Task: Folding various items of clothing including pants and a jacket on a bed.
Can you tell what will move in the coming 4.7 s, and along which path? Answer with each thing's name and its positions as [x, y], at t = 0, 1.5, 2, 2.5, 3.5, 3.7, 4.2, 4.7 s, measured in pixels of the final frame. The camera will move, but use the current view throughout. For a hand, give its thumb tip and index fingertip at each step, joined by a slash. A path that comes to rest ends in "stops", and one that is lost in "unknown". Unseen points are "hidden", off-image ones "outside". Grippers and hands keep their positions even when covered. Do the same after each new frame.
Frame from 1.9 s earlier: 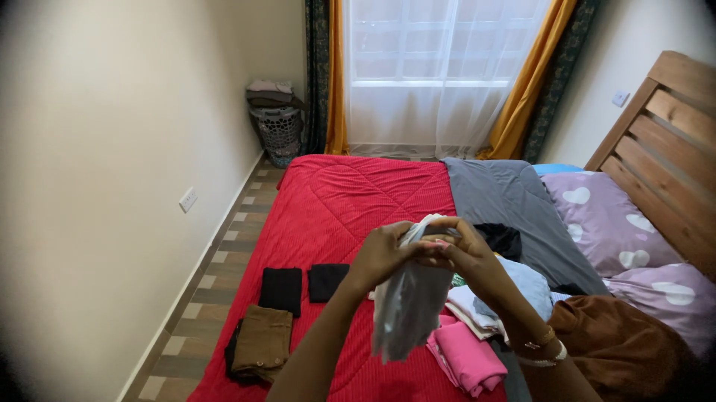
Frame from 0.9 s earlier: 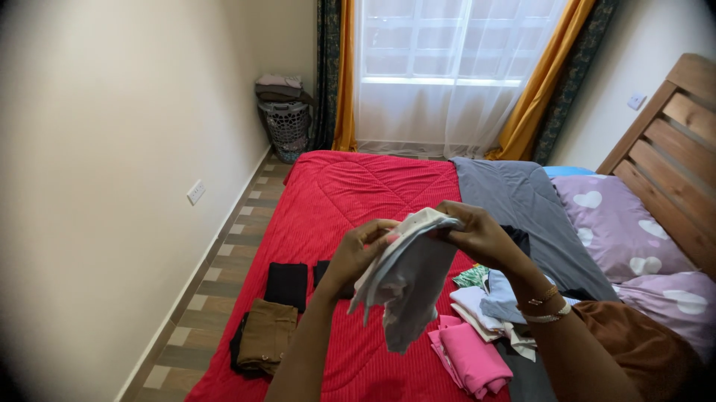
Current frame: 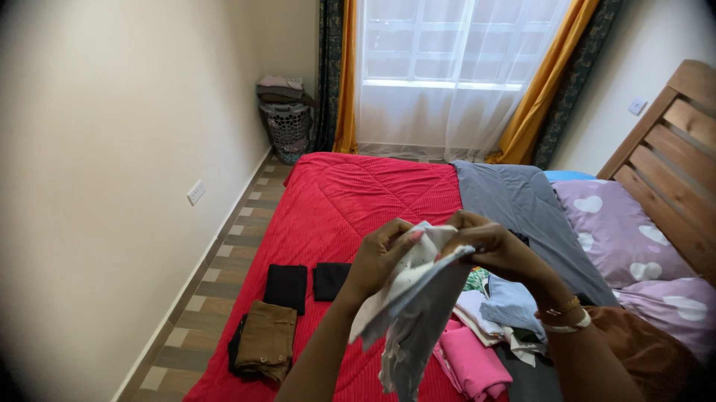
light blue garment with white trim: [416, 299] [404, 314] [406, 314] [427, 293] [442, 277] [446, 264] [407, 254] [413, 286]
left hand: [414, 234]/[418, 238] [423, 242]/[422, 240] [417, 245]/[420, 242] [401, 262]/[395, 246] [399, 294]/[405, 263] [367, 280]/[388, 252] [398, 280]/[387, 234] [402, 256]/[406, 243]
right hand: [454, 264]/[444, 258] [424, 263]/[434, 252] [425, 250]/[422, 223] [445, 226]/[448, 212] [473, 197]/[471, 186] [499, 182]/[501, 173] [475, 195]/[474, 186] [443, 194]/[449, 184]

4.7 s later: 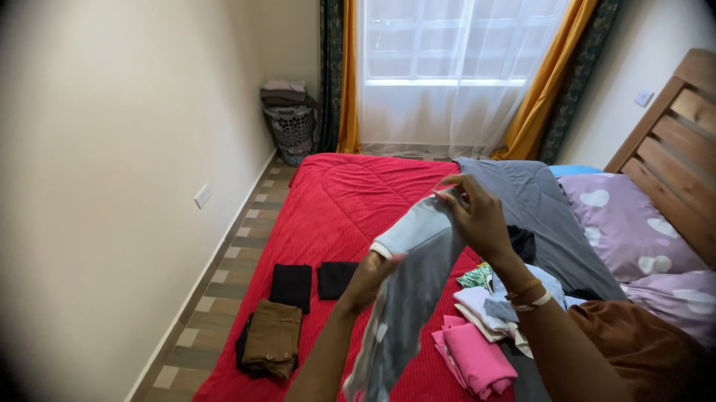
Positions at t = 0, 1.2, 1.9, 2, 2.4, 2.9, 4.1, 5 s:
light blue garment with white trim: [412, 285] [424, 273] [409, 286] [413, 289] [427, 292] [420, 285] [442, 313] [420, 314]
left hand: [400, 256]/[405, 242] [414, 256]/[402, 224] [406, 276]/[402, 229] [404, 283]/[406, 245] [401, 308]/[402, 285] [367, 293]/[397, 255] [402, 345]/[418, 314] [380, 301]/[400, 286]
right hand: [440, 193]/[446, 183] [444, 183]/[457, 165] [434, 196]/[440, 174] [428, 196]/[437, 176] [428, 199]/[434, 176] [441, 207]/[450, 179] [450, 213]/[459, 210] [453, 303]/[439, 275]

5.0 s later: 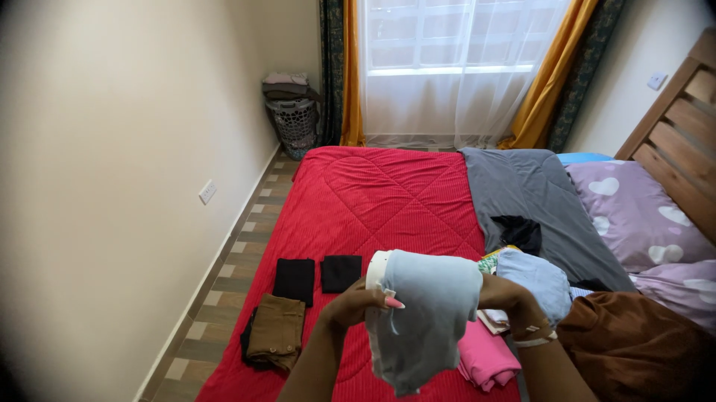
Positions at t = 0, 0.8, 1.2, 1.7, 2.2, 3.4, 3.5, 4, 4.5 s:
light blue garment with white trim: [423, 313] [421, 303] [416, 301] [411, 300] [424, 258] [408, 297] [409, 293] [414, 286] [410, 312]
left hand: [382, 300]/[403, 285] [409, 292]/[418, 267] [405, 291]/[412, 267] [398, 260]/[405, 253] [373, 267]/[400, 320] [352, 275]/[393, 263] [380, 302]/[394, 276] [415, 325]/[375, 249] [398, 298]/[397, 280]
right hand: [457, 302]/[442, 273] [461, 277]/[431, 277] [458, 283]/[430, 280] [431, 300]/[411, 295] [447, 251]/[429, 248] [423, 305]/[414, 292] [422, 311]/[419, 293] [427, 300]/[430, 281] [423, 287]/[437, 285]

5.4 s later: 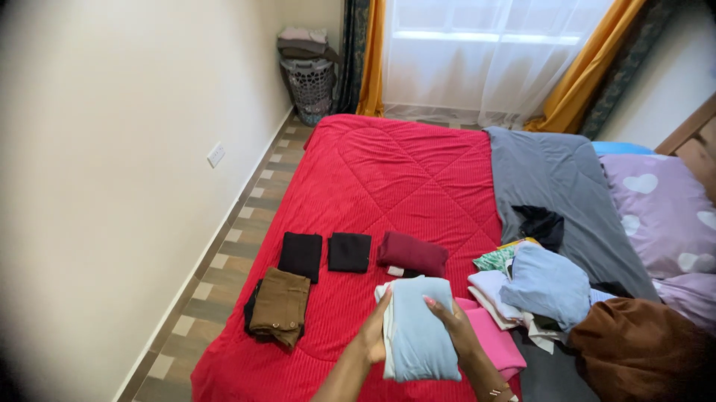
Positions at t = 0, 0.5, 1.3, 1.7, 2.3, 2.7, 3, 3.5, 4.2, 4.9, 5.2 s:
light blue garment with white trim: [420, 327] [389, 378] outside outside [372, 382] [363, 345] [354, 300] [326, 258] [293, 251] [304, 254] [304, 254]
left hand: [389, 289]/[416, 292] [379, 359]/[379, 347] [371, 395]/outside [368, 400]/[373, 396] [366, 372]/[366, 362] [357, 335]/[367, 335] [347, 298]/[351, 297] [321, 257]/[321, 256] [308, 257]/[295, 242] [307, 265]/[309, 247] [371, 342]/[372, 320]
right hand: [430, 300]/[422, 292] [406, 357]/[395, 357] [396, 394]/outside [388, 397]/[378, 398] [387, 366]/[378, 366] [376, 333]/[372, 331] [392, 286]/[381, 286] [358, 316]/[369, 319] [362, 326]/[377, 332] [353, 322]/[365, 326] [375, 320]/[371, 315]

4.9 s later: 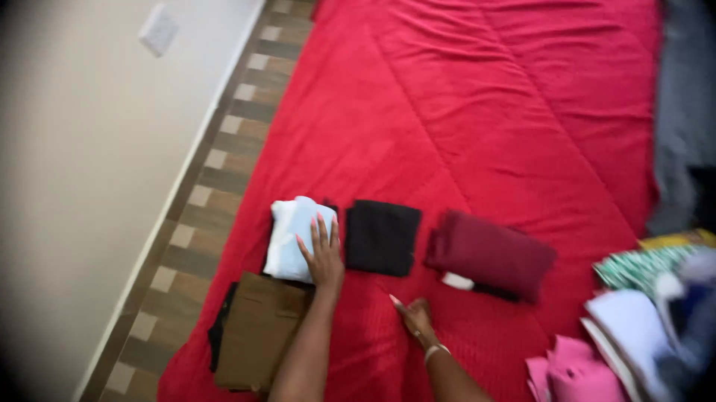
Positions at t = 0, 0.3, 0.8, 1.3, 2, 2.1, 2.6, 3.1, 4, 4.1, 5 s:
pink blazer: [571, 376] [571, 376] [550, 365] [520, 373] [545, 360] [518, 361] [508, 399] outside outside outside outside
left hand: [331, 247]/[336, 218] [423, 379]/[428, 349] outside outside outside outside/[498, 398] outside outside unknown
right hand: [394, 300]/[410, 306] [430, 333]/[425, 325] outside outside outside outside outside outside unknown

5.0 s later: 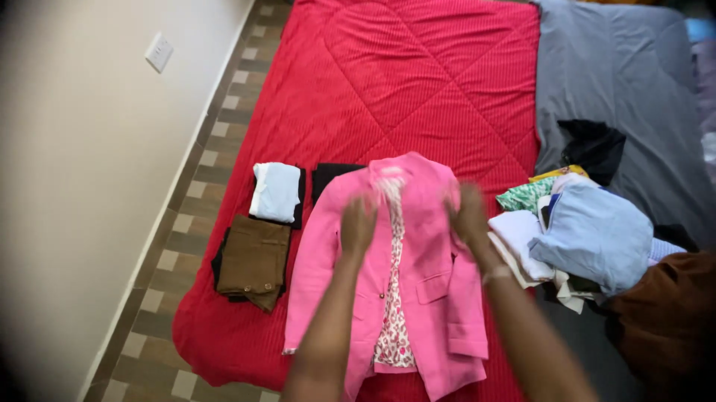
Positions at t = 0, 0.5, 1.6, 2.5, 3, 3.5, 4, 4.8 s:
pink blazer: [392, 274] [390, 276] [389, 286] [390, 293] [387, 294] [383, 284] [386, 278] [382, 283]
left hand: [375, 201]/[369, 197] [344, 375]/[340, 365] [252, 360]/[254, 352] [268, 367]/[280, 354] [370, 360]/[365, 363] [340, 274]/[336, 275] [307, 244]/[339, 239] [377, 262]/[373, 255]
right hand: [445, 197]/[459, 185] [439, 387]/[442, 366] outside [479, 355]/[480, 351] [420, 375]/[433, 358] [373, 231]/[377, 218] [375, 199]/[373, 202] [405, 250]/[408, 246]

